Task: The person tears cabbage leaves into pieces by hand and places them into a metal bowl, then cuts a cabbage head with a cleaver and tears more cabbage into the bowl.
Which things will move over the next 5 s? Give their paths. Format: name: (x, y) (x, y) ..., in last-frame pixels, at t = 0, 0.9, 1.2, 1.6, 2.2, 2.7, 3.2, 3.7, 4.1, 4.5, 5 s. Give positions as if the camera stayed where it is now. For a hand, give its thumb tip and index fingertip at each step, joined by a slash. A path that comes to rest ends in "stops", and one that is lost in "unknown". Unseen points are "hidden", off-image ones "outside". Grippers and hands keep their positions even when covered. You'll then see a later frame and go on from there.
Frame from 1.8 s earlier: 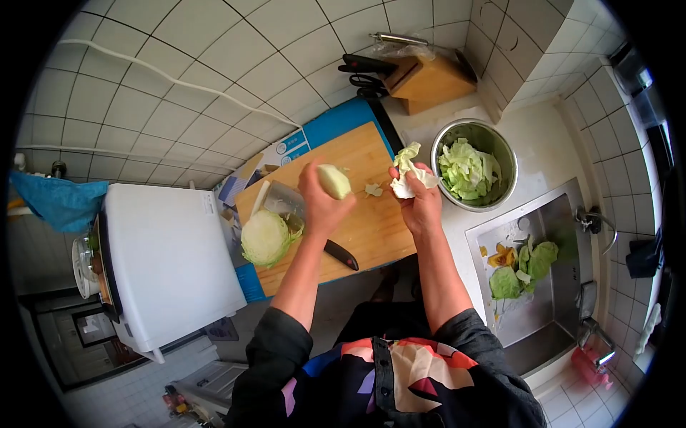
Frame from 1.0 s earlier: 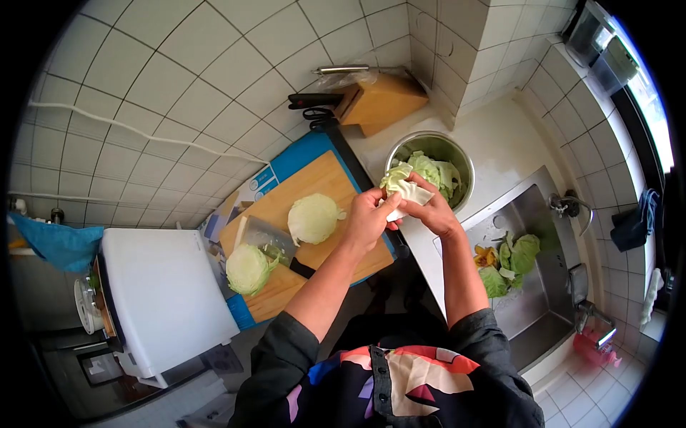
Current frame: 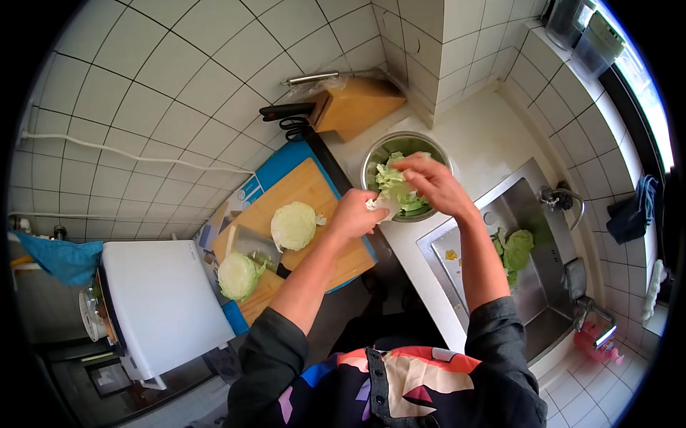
pale cut cabbage half: (294, 226) (294, 226) (294, 226) (294, 226) (294, 226) (294, 226) (294, 226) (294, 226) (294, 226) (295, 225) (302, 237)
bunch of loose cabbage leaves: (384, 200) (386, 203) (393, 200) (379, 185) (394, 200) (404, 200) (400, 191) hidden hidden hidden hidden
cleaver with black handle: (257, 249) (257, 249) (257, 249) (257, 249) (257, 249) (257, 249) (257, 249) (257, 249) (257, 249) (257, 249) (273, 265)
left hand: (389, 210)/(386, 209) (385, 201)/(381, 199) (388, 198)/(389, 196) (383, 181)/(378, 179) (400, 203)/(393, 197) (399, 196)/(400, 198) (406, 190)/(401, 183) (402, 193)/(396, 181) (447, 271)/(448, 229) (282, 231)/(269, 213) (301, 238)/(297, 217)
right hand: (410, 169)/(400, 159) (384, 198)/(389, 197) (391, 193)/(395, 201) (421, 166)/(417, 174) (410, 179)/(411, 172) (403, 196)/(401, 185) (409, 188)/(403, 166) (415, 228)/(414, 223) (387, 257)/(384, 248) (344, 256)/(341, 248) (301, 288)/(300, 280)

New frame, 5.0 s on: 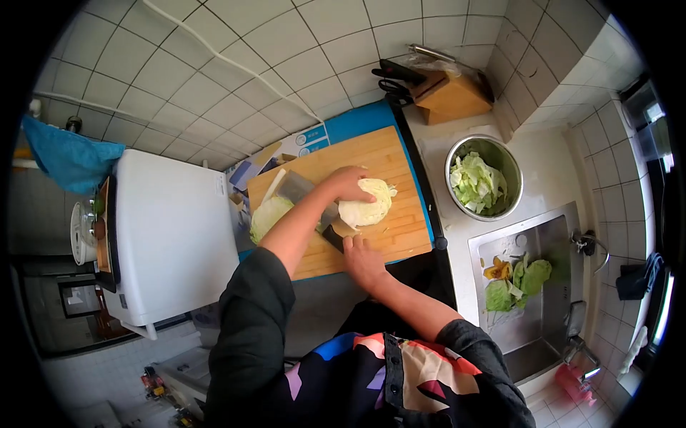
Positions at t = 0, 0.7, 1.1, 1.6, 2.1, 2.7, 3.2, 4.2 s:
pale cut cabbage half: (366, 202) (421, 146) (532, 225) (551, 256) (560, 265) (562, 273) (568, 279) (555, 274)
cleaver with black handle: (325, 223) (486, 310) (568, 293) (548, 299) (548, 298) (551, 297) (564, 285) (586, 309)
left hand: (370, 203)/(367, 180) (410, 144)/(418, 128) (540, 221)/(540, 210) (558, 255)/(560, 246) (567, 269)/(570, 257) (571, 278)/(571, 262) (576, 287)/(578, 264) (569, 267)/(572, 264)
right hand: (349, 255)/(351, 247) (469, 336)/(476, 330) (533, 320)/(534, 324) (531, 326)/(533, 328) (533, 321)/(536, 323) (537, 317)/(538, 320) (538, 312)/(538, 316) (565, 339)/(546, 345)

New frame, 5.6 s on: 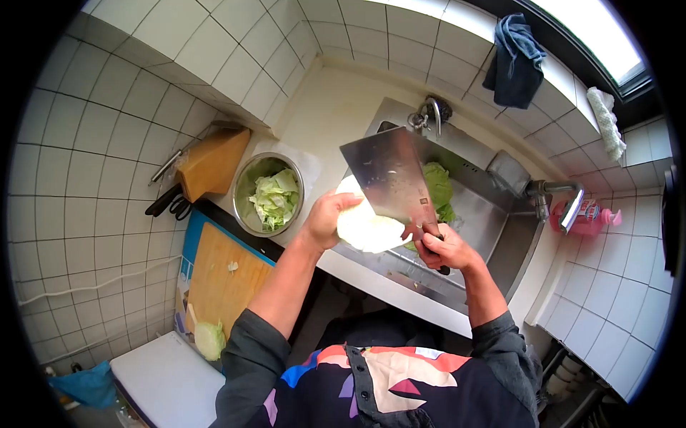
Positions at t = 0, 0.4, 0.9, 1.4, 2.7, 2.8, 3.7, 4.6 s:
pale cut cabbage half: (368, 219) (361, 193) (355, 198) (324, 208) (187, 329) (190, 326) (236, 255) (252, 243)
cleaver with black handle: (394, 184) (439, 175) (449, 173) (473, 184) (213, 247) stops
cabbage core wedge: hidden hidden (393, 219) (429, 217) (414, 217) stops
left hand: (355, 194)/(371, 189) (345, 184)/(362, 172) (341, 191)/(356, 177) (306, 208)/(321, 193) (178, 339)/(180, 324) (181, 336)/(184, 320) (221, 260)/(236, 244) (264, 243)/(242, 227)
right hand: (423, 235)/(425, 252) (420, 230)/(416, 241) (390, 225)/(407, 216) (430, 230)/(446, 215) (230, 262)/(223, 253) (232, 273)/(228, 270) (245, 244)/(240, 235) (265, 250)/(261, 229)

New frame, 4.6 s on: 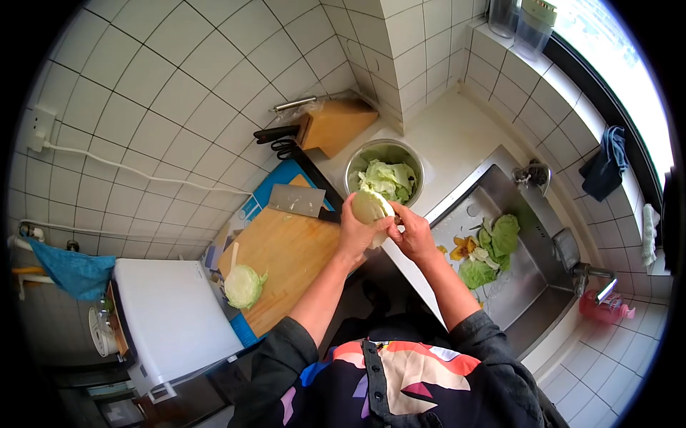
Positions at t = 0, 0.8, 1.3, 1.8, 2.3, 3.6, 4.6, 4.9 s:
pale cut cabbage half: (372, 212) (376, 205) (372, 191) (372, 184) (380, 188) (375, 177) stops
small inner cabbage chunk: hidden hidden hidden hidden (349, 195) (285, 260) stops
left hand: (388, 217)/(360, 194) (380, 213)/(368, 186) (383, 203)/(359, 175) (382, 196)/(357, 165) (352, 192)/(356, 172) (314, 240)/(295, 203) (371, 178)/(369, 174) (367, 178)/(365, 175)
right hand: (384, 223)/(390, 203) (392, 208)/(392, 189) (383, 200)/(379, 177) (381, 190)/(379, 169) (394, 186)/(391, 170) (386, 180)/(382, 170) (385, 181)/(388, 177) (379, 176)/(388, 172)

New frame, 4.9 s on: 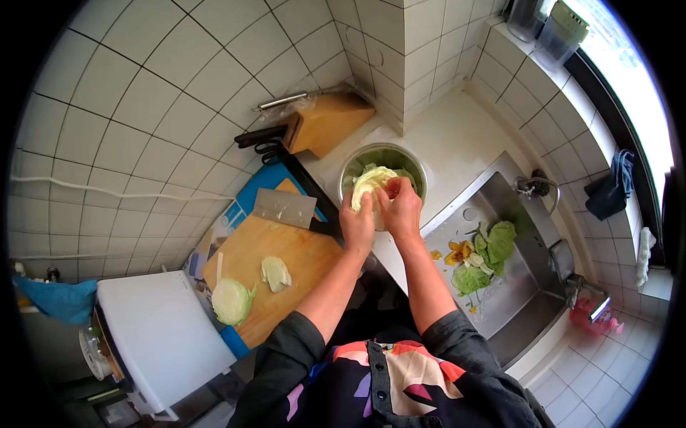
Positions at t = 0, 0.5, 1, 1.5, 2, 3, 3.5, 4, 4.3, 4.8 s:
pale cut cabbage half: (372, 189) (365, 187) (358, 196) (362, 197) (364, 195) (353, 199) (345, 198) (356, 196) (342, 200) (365, 188)
left hand: (367, 193)/(364, 188) (362, 190)/(361, 188) (341, 188)/(344, 187) (355, 189)/(356, 191) (350, 185)/(349, 189) (343, 185)/(348, 188) (330, 187)/(335, 190) (336, 187)/(347, 191) (331, 190)/(337, 190) (380, 197)/(360, 176)
right hand: (380, 189)/(390, 184) (370, 186)/(377, 181) (382, 195)/(380, 189) (371, 193)/(375, 190) (384, 191)/(382, 172) (377, 199)/(374, 190) (383, 178)/(378, 180) (390, 173)/(383, 179) (408, 168)/(400, 166) (383, 172)/(380, 175)

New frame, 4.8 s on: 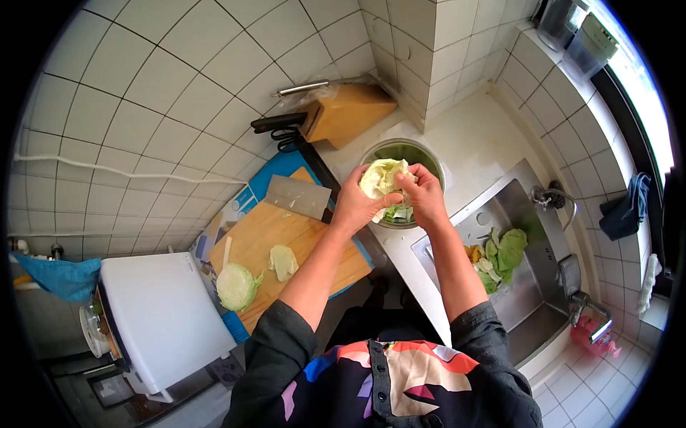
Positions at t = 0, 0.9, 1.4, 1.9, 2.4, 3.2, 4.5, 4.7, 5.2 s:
pale cut cabbage half: (383, 184) (391, 193) (378, 192) (365, 187) (361, 188) (376, 201) (380, 201) (371, 204) (388, 207)
left hand: (397, 194)/(378, 171) (396, 196)/(385, 173) (383, 185)/(372, 173) (363, 172)/(358, 168) (359, 179)/(354, 169) (370, 193)/(378, 181) (376, 198)/(385, 178) (366, 195)/(374, 173) (384, 200)/(392, 192)
right hand: (403, 169)/(399, 172) (405, 182)/(408, 185) (415, 190)/(418, 167) (410, 181)/(414, 172) (407, 177)/(410, 166) (397, 170)/(385, 179) (413, 167)/(407, 166) (423, 167)/(417, 164) (410, 175)/(410, 167)

